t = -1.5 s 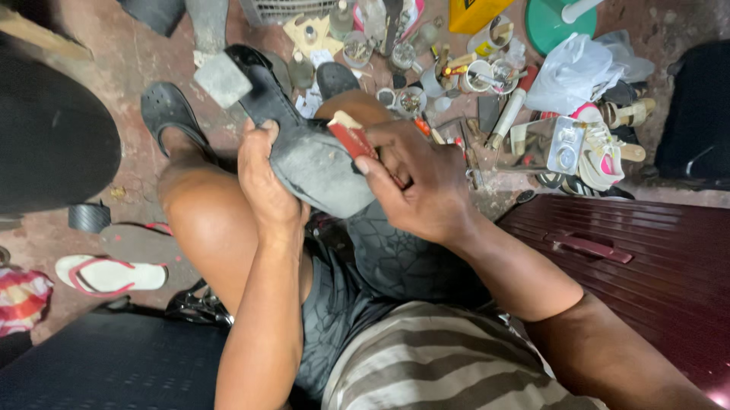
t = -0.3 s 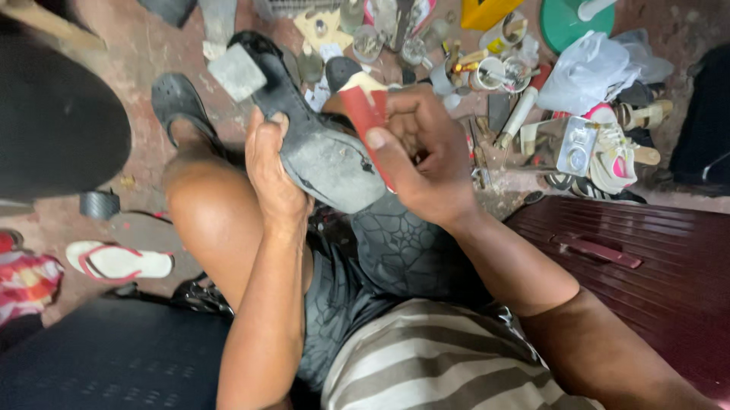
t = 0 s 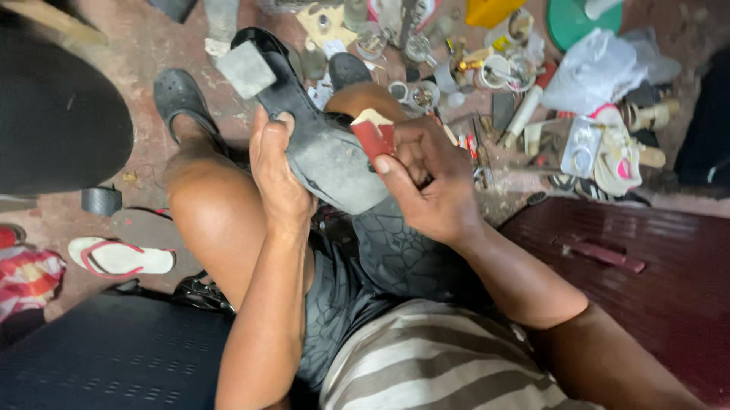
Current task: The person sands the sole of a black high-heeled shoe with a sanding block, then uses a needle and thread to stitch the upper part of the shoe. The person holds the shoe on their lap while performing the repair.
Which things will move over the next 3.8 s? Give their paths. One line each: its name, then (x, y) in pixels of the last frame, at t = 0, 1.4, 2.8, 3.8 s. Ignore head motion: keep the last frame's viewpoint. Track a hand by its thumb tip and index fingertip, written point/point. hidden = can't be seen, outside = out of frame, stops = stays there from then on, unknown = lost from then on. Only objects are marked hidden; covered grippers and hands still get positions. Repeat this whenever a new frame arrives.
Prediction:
black high-heeled shoe: (306, 125) (290, 122) (299, 125) (289, 122)
red sanding block: (374, 139) (368, 146) (368, 142) (358, 113)
left hand: (284, 126)/(293, 98) (281, 126)/(285, 132) (284, 127)/(293, 122) (276, 122)/(279, 132)
right hand: (372, 143)/(380, 121) (370, 162)/(381, 139) (370, 157)/(375, 135) (370, 143)/(379, 126)

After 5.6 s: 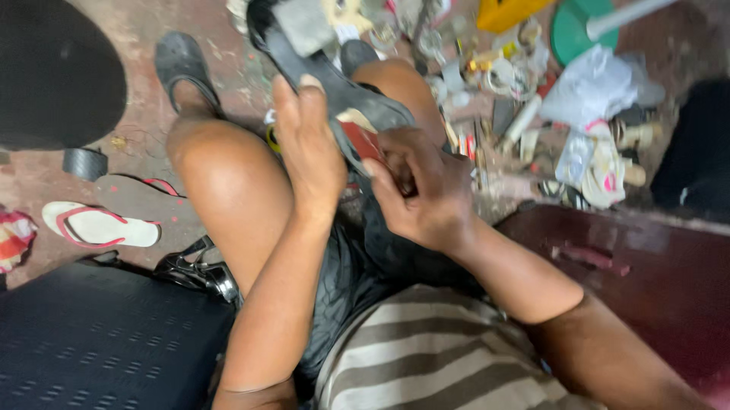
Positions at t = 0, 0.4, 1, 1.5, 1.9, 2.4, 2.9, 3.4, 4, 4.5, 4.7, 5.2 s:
black high-heeled shoe: (333, 89) (330, 88) (323, 85) (323, 68) (325, 78) (314, 118) (224, 117) (187, 136) (225, 151) (304, 113) (318, 133) (333, 189)
red sanding block: (362, 140) (359, 138) (351, 135) (347, 112) (346, 127) (449, 122) (474, 138) hidden hidden hidden hidden hidden
stitching needle with wooden handle: hidden hidden hidden hidden hidden hidden hidden hidden (422, 135) (433, 116) (462, 118) (440, 251)
left hand: (323, 80)/(319, 75) (311, 78)/(317, 84) (309, 90)/(303, 86) (310, 78)/(315, 84) (316, 93)/(313, 96) (265, 134)/(284, 80) (216, 112)/(190, 98) (139, 121)/(147, 110) (173, 188)/(191, 183) (263, 131)/(302, 121) (280, 164)/(308, 134) (309, 216)/(321, 192)
right hand: (360, 147)/(374, 119) (363, 151)/(376, 127) (358, 156)/(369, 121) (363, 147)/(372, 120) (355, 155)/(367, 129) (452, 125)/(457, 115) (476, 131)/(473, 134) (440, 148)/(447, 147) (419, 128)/(424, 121) (438, 120)/(436, 117) (473, 121)/(462, 117) (453, 264)/(449, 240)

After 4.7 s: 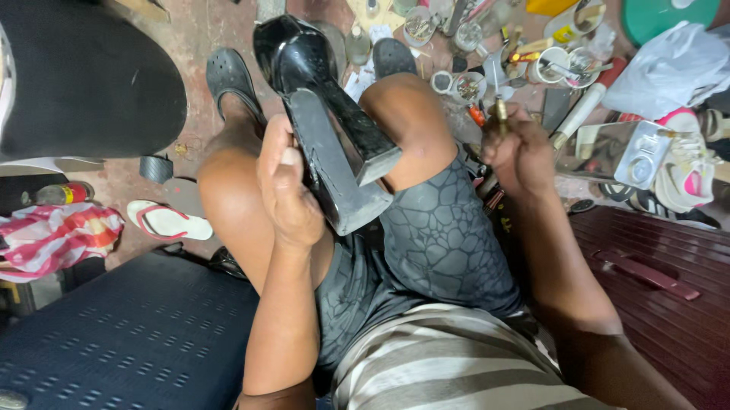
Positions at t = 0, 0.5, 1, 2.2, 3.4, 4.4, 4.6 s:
black high-heeled shoe: (325, 128) (342, 190) (350, 186) (355, 176) (357, 194) (346, 217) (348, 217)
stitching needle with wooden handle: (502, 115) (453, 262) (411, 243) (396, 210) (402, 217) (380, 237) (371, 239)
left hand: (280, 158)/(319, 128) (313, 214)/(332, 188) (328, 210)/(340, 187) (337, 204)/(348, 182) (348, 234)/(349, 203) (352, 263)/(330, 214) (353, 261)/(328, 218)
right hand: (514, 118)/(501, 114) (466, 277)/(464, 250) (410, 245)/(413, 233) (389, 230)/(392, 198) (415, 243)/(398, 213) (402, 233)/(391, 213) (394, 255)/(370, 238)

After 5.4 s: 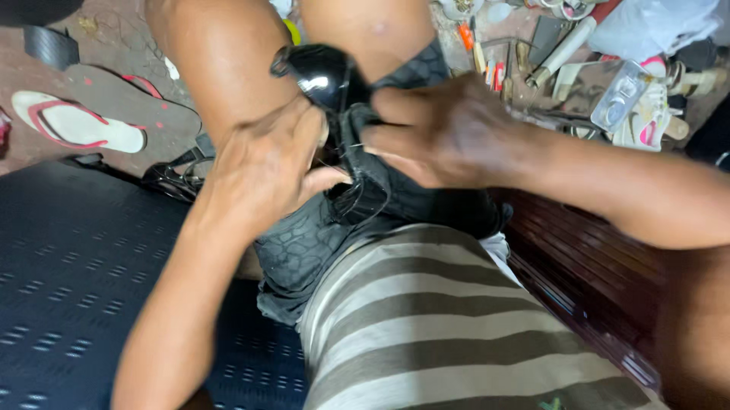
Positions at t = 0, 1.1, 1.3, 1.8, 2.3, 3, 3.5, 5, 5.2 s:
black high-heeled shoe: (346, 128) (363, 122) (362, 131) (348, 138) (351, 138) (355, 122) stops
stitching needle with wooden handle: (374, 143) (406, 134) (399, 147) (383, 160) (386, 158) (401, 137) (404, 137) (403, 147) (403, 147)
black thread: hidden hidden (226, 130) (212, 130) (218, 127) (216, 134) (262, 129) (260, 139) (256, 139)
left hand: (343, 175)/(308, 133) (359, 178)/(336, 117) (360, 182)/(335, 121) (366, 167)/(351, 109) (358, 164)/(347, 115) (303, 163)/(281, 137) (251, 154)/(274, 165) (336, 176)/(346, 174) (378, 169)/(343, 183)
right hand: (380, 150)/(382, 141) (408, 153)/(416, 131) (404, 154)/(419, 141) (382, 166)/(390, 158) (386, 160)/(395, 148) (392, 158)/(398, 131) (389, 157)/(396, 130) (426, 167)/(413, 140) (428, 154)/(402, 139)

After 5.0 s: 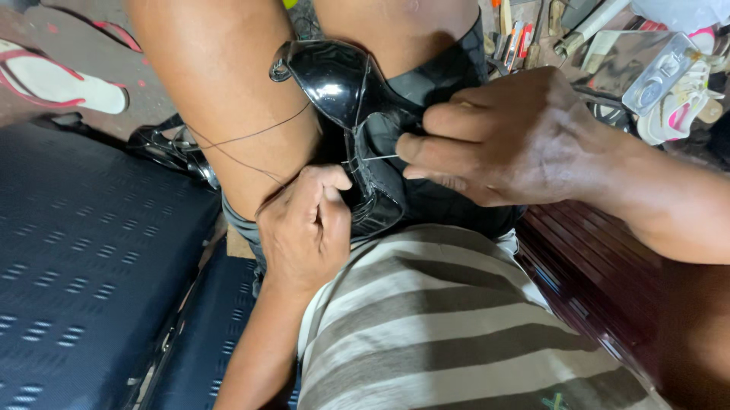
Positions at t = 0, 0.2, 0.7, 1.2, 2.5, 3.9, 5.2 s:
stitching needle with wooden handle: (405, 155) (405, 155) (406, 163) (416, 168) (425, 174) (480, 176) (450, 227)
black thread: (245, 139) (241, 139) (240, 140) (243, 139) (246, 136) (301, 163) (323, 165)
left hand: (330, 182)/(341, 181) (377, 175)/(337, 190) (369, 167)/(349, 177) (370, 166)/(353, 174) (373, 170)/(345, 185) (336, 183)/(284, 165) (317, 183)/(321, 180)
right hand: (429, 177)/(417, 148) (432, 163)/(405, 147) (426, 164)/(432, 161) (438, 177)/(455, 164) (436, 185)/(453, 171) (497, 211)/(491, 165) (471, 251)/(431, 213)

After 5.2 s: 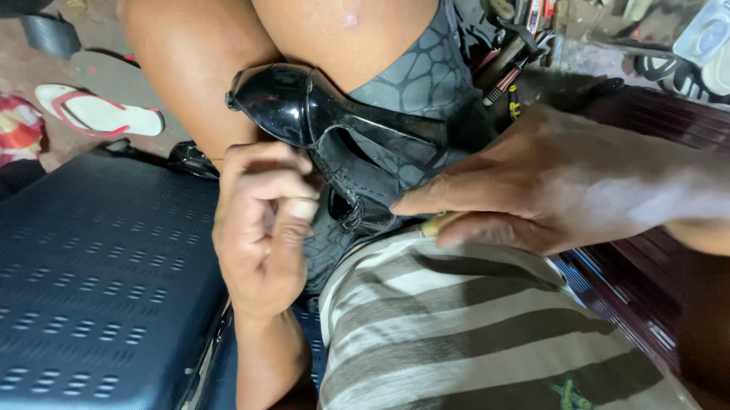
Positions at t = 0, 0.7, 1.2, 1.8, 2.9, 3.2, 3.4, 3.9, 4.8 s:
black high-heeled shoe: (336, 139) (336, 139) (330, 142) (334, 145) (329, 155) (335, 148) (335, 128) stops
stitching needle with wooden handle: (433, 227) (402, 207) (403, 175) (429, 159) (684, 166) outside outside (395, 213) (376, 184)
black thread: (314, 177) (289, 185) (251, 159) (259, 163) (351, 169) (344, 152) (345, 140) (321, 161) (242, 160)
left hand: (301, 197)/(305, 194) (253, 212)/(231, 184) (331, 206)/(322, 186) (344, 204)/(336, 206) (318, 166)/(290, 178) (320, 136)/(283, 151) (311, 141)/(288, 153) (317, 192)/(301, 175) (370, 200)/(321, 130)
right hand: (455, 250)/(415, 215) (385, 209)/(373, 201) (374, 149)/(358, 142) (397, 152)/(388, 144) (577, 166)/(564, 158) outside outside/(700, 4) (400, 215)/(383, 174) (353, 197)/(370, 183)

